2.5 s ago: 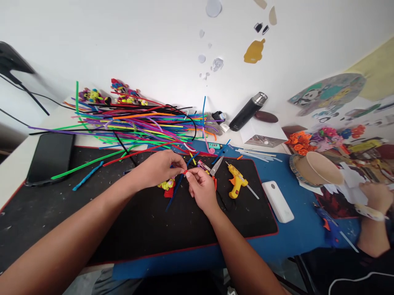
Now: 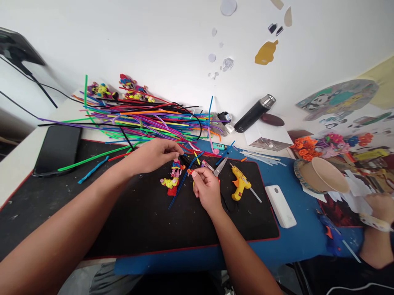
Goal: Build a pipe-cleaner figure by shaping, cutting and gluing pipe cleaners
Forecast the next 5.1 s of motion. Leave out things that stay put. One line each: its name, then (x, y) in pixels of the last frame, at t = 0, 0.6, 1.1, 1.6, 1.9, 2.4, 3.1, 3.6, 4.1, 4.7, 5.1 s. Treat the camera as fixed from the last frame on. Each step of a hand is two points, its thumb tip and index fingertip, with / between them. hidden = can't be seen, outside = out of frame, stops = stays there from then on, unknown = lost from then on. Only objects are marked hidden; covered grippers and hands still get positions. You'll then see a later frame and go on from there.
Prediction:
small red-orange pipe-cleaner coil: (189, 172) (189, 172) (189, 172) (189, 172) (189, 172) (189, 172) (189, 172) (189, 172) (183, 155) stops
left hand: (182, 155)/(182, 157) (179, 144)/(176, 148) (176, 138)/(165, 148) (174, 148)/(172, 146) (181, 151)/(179, 151) (188, 157)/(185, 159) (188, 169)/(185, 175) (187, 170)/(184, 175) (183, 155)/(178, 158) stops
right hand: (192, 171)/(193, 176) (192, 171)/(192, 176) (192, 171)/(192, 176) (191, 171)/(192, 176) (191, 171)/(192, 176) (191, 171)/(192, 176) (191, 171)/(192, 177) (191, 172)/(191, 176) (178, 187)/(180, 183) (178, 182)/(177, 179) (174, 185)/(174, 179)

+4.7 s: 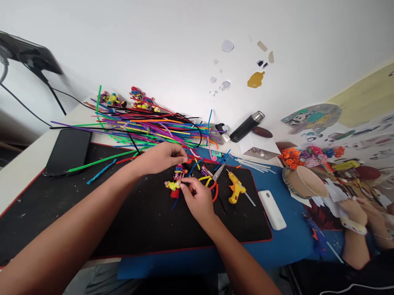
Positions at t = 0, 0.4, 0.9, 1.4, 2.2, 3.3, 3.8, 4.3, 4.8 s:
small red-orange pipe-cleaner coil: (189, 161) (189, 161) (189, 161) (188, 161) (187, 161) (189, 163) (194, 165) (202, 169) (227, 184)
multicolored pipe-cleaner figure: (176, 183) (177, 182) (182, 179) (184, 180) (183, 181) (188, 178) stops
yellow hot glue gun: (236, 186) (236, 186) (236, 186) (236, 186) (236, 186) (236, 186) (236, 184) (242, 185) (228, 172)
left hand: (190, 160)/(184, 163) (190, 160)/(184, 163) (190, 160)/(184, 163) (188, 159)/(183, 162) (188, 159)/(183, 163) (193, 162)/(184, 165) (200, 166)/(189, 168) (207, 169)/(197, 173) (232, 184)/(225, 185)
right hand: (181, 184)/(180, 182) (178, 187)/(177, 181) (189, 182)/(186, 181) (193, 182)/(190, 181) (193, 183)/(190, 181) (230, 186)/(227, 189) (231, 190)/(237, 191) (241, 192)/(245, 194) (226, 181)/(229, 181)

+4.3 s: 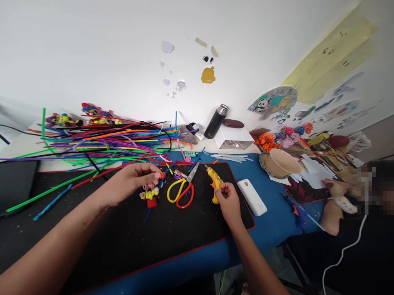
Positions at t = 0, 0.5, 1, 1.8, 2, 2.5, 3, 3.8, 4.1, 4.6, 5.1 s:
small red-orange pipe-cleaner coil: (163, 175) (187, 185) (173, 172) (156, 149) (153, 147) (153, 151) stops
yellow hot glue gun: (215, 181) (194, 172) (185, 159) (184, 148) (182, 151) (180, 159) stops
left hand: (164, 174)/(160, 180) (188, 184)/(188, 186) (172, 171)/(173, 176) (156, 148)/(154, 153) (155, 144)/(150, 151) (153, 149)/(149, 155) (153, 150)/(152, 155) stops
right hand: (216, 188)/(221, 189) (194, 181)/(199, 180) (183, 167)/(191, 174) (179, 152)/(173, 151) (182, 152)/(172, 159) (180, 158)/(171, 171) (179, 159)/(173, 173) stops

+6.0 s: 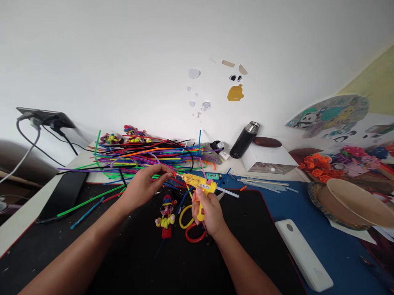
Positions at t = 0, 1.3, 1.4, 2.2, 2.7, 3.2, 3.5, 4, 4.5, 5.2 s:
small red-orange pipe-cleaner coil: (174, 175) (173, 174) (174, 174) (174, 174) (174, 173) (173, 173) (172, 174) (156, 162) (154, 195) (152, 212)
yellow hot glue gun: (200, 187) (200, 187) (199, 187) (200, 188) (199, 188) (199, 187) (200, 188) (225, 196) (243, 216) (242, 217)
left hand: (173, 173)/(171, 176) (173, 172)/(170, 175) (173, 172)/(170, 175) (174, 173)/(172, 175) (174, 173)/(170, 175) (174, 172)/(170, 175) (174, 173)/(170, 175) (156, 163)/(155, 166) (153, 197)/(152, 200) (149, 212)/(152, 212)
right hand: (198, 186)/(192, 205) (197, 187)/(191, 204) (196, 188)/(191, 205) (196, 187)/(191, 206) (195, 187)/(191, 205) (195, 188)/(189, 204) (196, 187)/(189, 203) (227, 193)/(213, 199) (242, 206)/(232, 218) (200, 221)/(201, 227)

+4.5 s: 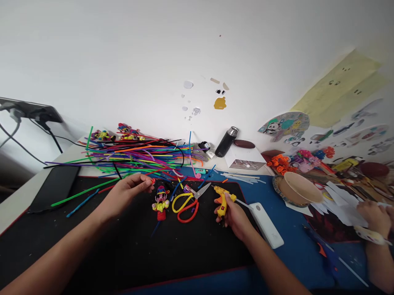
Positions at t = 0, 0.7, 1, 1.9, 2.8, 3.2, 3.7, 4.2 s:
small red-orange pipe-cleaner coil: (153, 181) (150, 196) (150, 197) (160, 206) (160, 158) (170, 170) (172, 172) (169, 170)
multicolored pipe-cleaner figure: (161, 202) (161, 202) (161, 202) (164, 203) (171, 188) (174, 192) (176, 192) (178, 189)
left hand: (154, 181)/(150, 186) (150, 194)/(149, 198) (150, 195)/(151, 199) (160, 205)/(161, 210) (160, 158)/(158, 163) (171, 169)/(168, 172) (173, 171)/(170, 175) (171, 170)/(167, 173)
right hand: (224, 192)/(216, 202) (191, 202)/(191, 209) (171, 197)/(172, 203) (160, 197)/(165, 205) (172, 182)/(165, 187) (175, 185)/(168, 189) (177, 182)/(168, 187) (181, 179)/(169, 184)

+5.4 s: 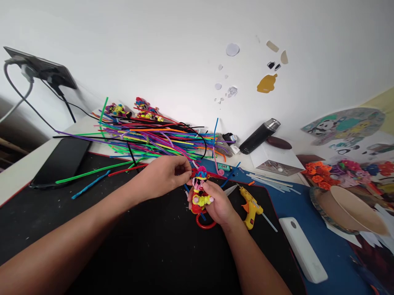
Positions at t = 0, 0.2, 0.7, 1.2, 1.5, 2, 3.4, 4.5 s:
left hand: (192, 176)/(188, 178) (191, 177)/(188, 179) (191, 177)/(187, 180) (190, 178)/(186, 179) (192, 177)/(186, 179) (196, 175)/(189, 178) (198, 167)/(189, 175) (198, 181)/(191, 177)

